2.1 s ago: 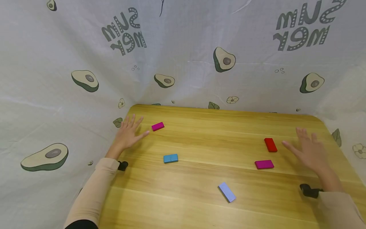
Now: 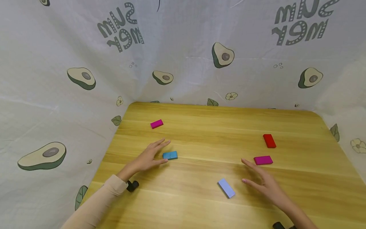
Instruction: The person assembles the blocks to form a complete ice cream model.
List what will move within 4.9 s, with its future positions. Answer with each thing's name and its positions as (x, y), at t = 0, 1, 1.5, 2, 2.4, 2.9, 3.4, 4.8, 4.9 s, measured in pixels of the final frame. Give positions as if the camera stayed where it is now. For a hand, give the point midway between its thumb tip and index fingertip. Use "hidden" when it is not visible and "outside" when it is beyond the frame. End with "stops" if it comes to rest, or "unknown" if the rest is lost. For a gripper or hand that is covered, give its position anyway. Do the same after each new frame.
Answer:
teal blue block: (170, 155) (170, 155) (170, 155) (171, 155) (173, 155) (177, 156) (181, 156) (191, 161) (192, 161)
lavender block: (226, 188) (226, 188) (226, 188) (225, 188) (225, 188) (223, 188) (220, 187) (213, 185) (212, 185)
left hand: (175, 152) (175, 157) (174, 158) (175, 157) (177, 157) (181, 158) (184, 158) (195, 163) (196, 163)
right hand: (250, 170) (239, 192) (237, 194) (236, 195) (235, 196) (233, 196) (230, 195) (221, 193) (221, 193)

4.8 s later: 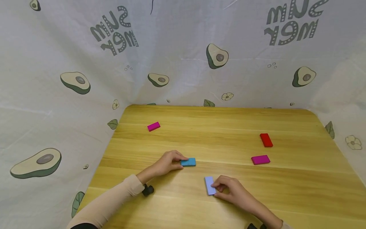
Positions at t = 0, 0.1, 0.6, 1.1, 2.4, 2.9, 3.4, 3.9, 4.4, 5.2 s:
teal blue block: (188, 162) (190, 163) (193, 164) (196, 165) (199, 166) stops
lavender block: (210, 186) (210, 186) (209, 185) (208, 184) (204, 181) (202, 179) stops
left hand: (193, 164) (194, 165) (197, 166) (200, 167) (203, 168) (204, 169) (205, 169) (205, 168) (205, 169) (202, 167)
right hand: (219, 193) (219, 193) (217, 192) (217, 192) (214, 187) (212, 186) (210, 185) (210, 185) (213, 183) (244, 156)

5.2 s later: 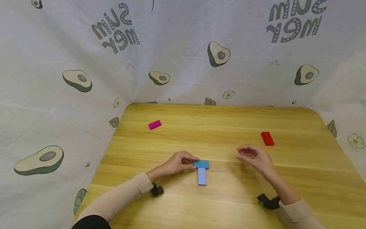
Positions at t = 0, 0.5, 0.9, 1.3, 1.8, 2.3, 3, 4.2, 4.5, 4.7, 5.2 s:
magenta block: (262, 158) (262, 158) (262, 158) (262, 158) (262, 158) (261, 158) (254, 158) (239, 158) (237, 158) (235, 158) (231, 158)
right hand: (245, 154) (265, 146) (272, 149) (274, 153) (274, 157) (273, 158) (267, 158) (251, 160) (249, 160) (247, 160) (243, 160)

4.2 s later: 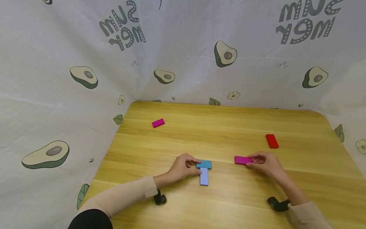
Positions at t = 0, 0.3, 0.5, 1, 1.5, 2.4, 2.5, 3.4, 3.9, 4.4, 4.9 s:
magenta block: (244, 160) (241, 160) (239, 160) (235, 160) (229, 159) (221, 158) (220, 158) (212, 157) (209, 157) (206, 156) (204, 157)
right hand: (255, 163) (253, 163) (251, 163) (247, 162) (240, 161) (233, 160) (232, 159) (224, 159) (221, 157) (218, 157) (216, 157)

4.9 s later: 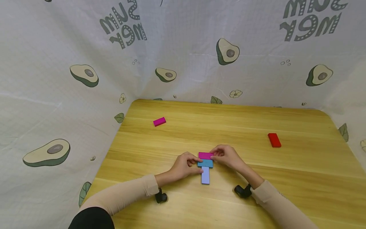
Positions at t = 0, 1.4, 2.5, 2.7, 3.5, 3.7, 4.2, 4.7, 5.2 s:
left hand: (210, 168) (207, 160) stops
right hand: (218, 157) (220, 155) (260, 141) (270, 139) (285, 139) (284, 140) (284, 141) (283, 141) (281, 139)

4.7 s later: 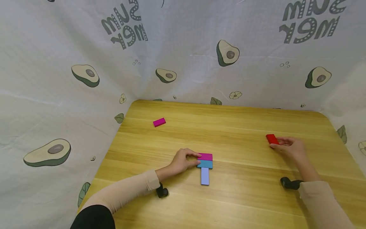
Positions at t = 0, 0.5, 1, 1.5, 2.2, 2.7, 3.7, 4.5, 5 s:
red block: (273, 141) (270, 139) (265, 139) (258, 139) (248, 140) (242, 142) (234, 144) (225, 146) (219, 147)
right hand: (283, 142) (280, 140) (275, 141) (268, 140) (257, 142) (251, 143) (243, 145) (234, 147) (229, 148)

